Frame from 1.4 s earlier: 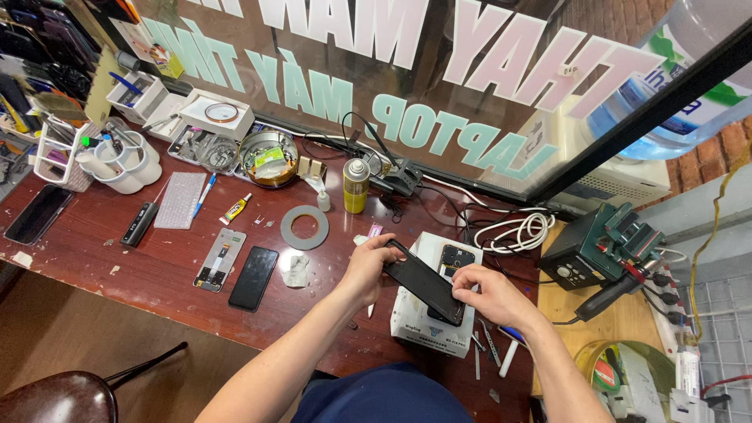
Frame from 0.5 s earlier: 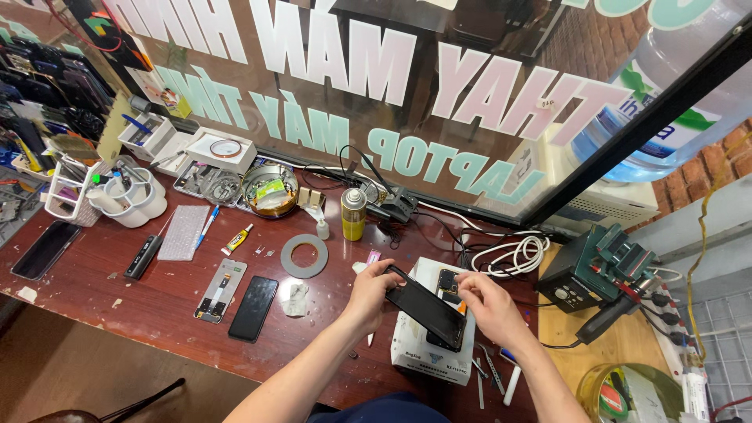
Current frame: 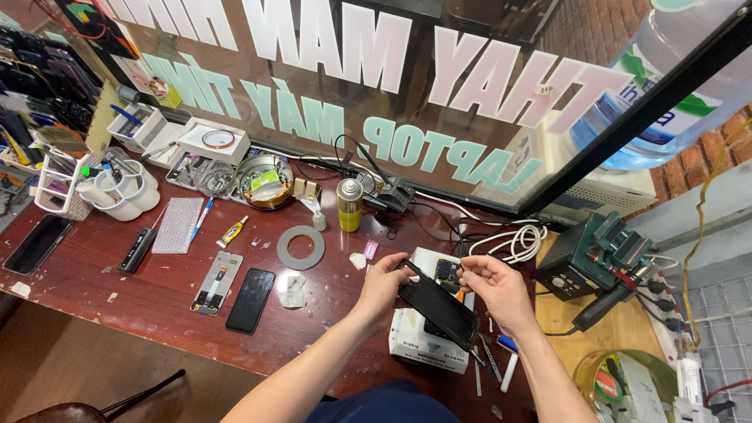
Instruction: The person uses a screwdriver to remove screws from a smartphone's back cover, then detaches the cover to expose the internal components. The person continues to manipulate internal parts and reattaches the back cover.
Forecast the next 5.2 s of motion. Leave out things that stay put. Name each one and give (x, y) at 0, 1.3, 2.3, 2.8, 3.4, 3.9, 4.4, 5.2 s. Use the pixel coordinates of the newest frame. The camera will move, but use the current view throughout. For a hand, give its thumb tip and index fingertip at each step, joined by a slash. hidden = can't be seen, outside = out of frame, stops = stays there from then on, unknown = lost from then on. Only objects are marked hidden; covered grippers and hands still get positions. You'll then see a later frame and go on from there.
dark smartphone back cover: (437, 304) (443, 314) (443, 324) (445, 323) (452, 326) (440, 304) (447, 303) (444, 299)
left hand: (408, 277)/(408, 255) (419, 288)/(419, 261) (421, 290)/(421, 269) (423, 287)/(421, 272) (430, 291)/(430, 277) (430, 286)/(429, 273) (441, 260)/(440, 275) (436, 268)/(439, 259)
right hand: (467, 274)/(462, 264) (438, 281)/(437, 274) (440, 289)/(434, 282) (448, 295)/(443, 287) (450, 301)/(447, 295) (446, 334)/(450, 313) (453, 320)/(456, 311) (451, 302)/(463, 290)

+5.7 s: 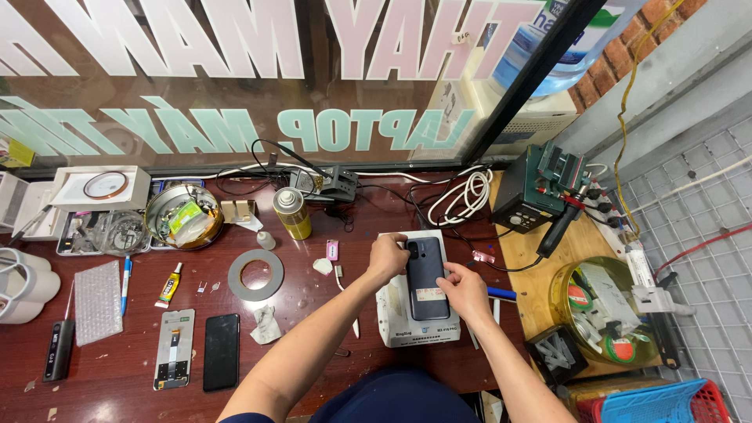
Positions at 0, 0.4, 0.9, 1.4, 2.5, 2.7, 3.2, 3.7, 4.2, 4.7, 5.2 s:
dark smartphone back cover: (427, 278) (424, 278) (422, 278) (423, 278) (427, 273) (429, 270) (446, 273) (467, 286) (429, 271) (427, 272) (428, 259)
smartphone body with battery: hidden hidden hidden hidden (435, 279) (438, 276) (461, 279) (483, 294) (439, 275) (434, 273) (436, 260)
left hand: (405, 254)/(404, 238) (402, 253)/(403, 236) (405, 253)/(405, 236) (407, 254)/(402, 244) (418, 284)/(414, 282) (417, 279)/(415, 279) (422, 253)/(436, 258) (445, 281)/(447, 266) (423, 277)/(422, 266) (421, 275)/(420, 267) (407, 243)/(397, 226)
right hand: (439, 282)/(445, 264) (435, 281)/(440, 261) (433, 283)/(433, 255) (432, 290)/(447, 268) (439, 288)/(447, 276) (444, 279)/(446, 272) (459, 274)/(444, 270) (459, 274)/(446, 284) (440, 276)/(440, 267) (439, 277)/(441, 269) (433, 269)/(436, 258)

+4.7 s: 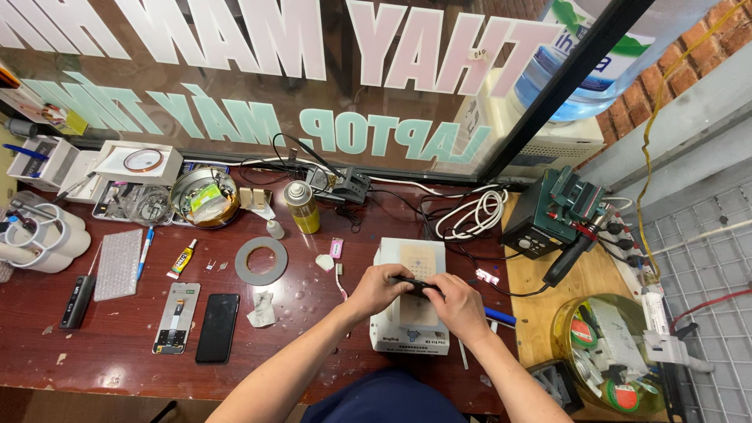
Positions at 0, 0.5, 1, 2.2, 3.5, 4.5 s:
dark smartphone back cover: (416, 283) (417, 270) (420, 277) (413, 264) (418, 269) (484, 268)
smartphone body with battery: (416, 284) (417, 271) (420, 279) (409, 268) (401, 297) (414, 299)
left hand: (410, 286)/(411, 278) (399, 252)/(395, 234) (398, 248)/(401, 231) (412, 256)/(412, 239) (395, 268)/(416, 277) (407, 295)/(395, 287)
right hand: (427, 290)/(430, 283) (419, 280)/(424, 270) (415, 285)/(421, 273) (423, 300)/(421, 268) (425, 298)/(430, 279) (524, 287)/(508, 282)

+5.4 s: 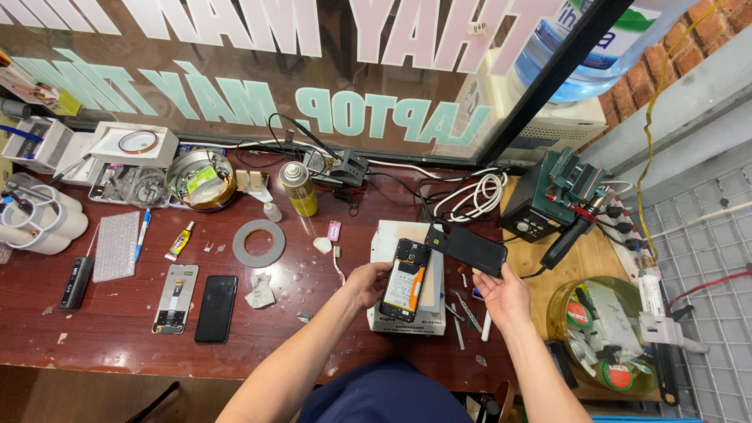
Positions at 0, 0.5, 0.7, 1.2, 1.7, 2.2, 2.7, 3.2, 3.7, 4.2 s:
dark smartphone back cover: (468, 248) (413, 246) (392, 244) (378, 245) (385, 263) (373, 274) (372, 278) (375, 289) (367, 282) (355, 280)
smartphone body with battery: (405, 280) (392, 296) stops
left hand: (389, 264)/(395, 266) (375, 235)/(384, 230) (357, 237)/(364, 230) (340, 238)/(347, 230) (353, 248)/(361, 243) (356, 259)/(366, 249) (362, 267)/(372, 253) (360, 267)/(373, 256) (342, 245)/(358, 246) (336, 237)/(349, 238)
right hand: (506, 263)/(491, 262) (459, 252)/(442, 252) (442, 249)/(442, 239) (427, 255)/(426, 252) (412, 239)/(411, 228) (382, 258)/(386, 237) (380, 259)/(383, 241) (380, 257)/(376, 246) (368, 254)/(365, 248) (357, 251)/(355, 246)

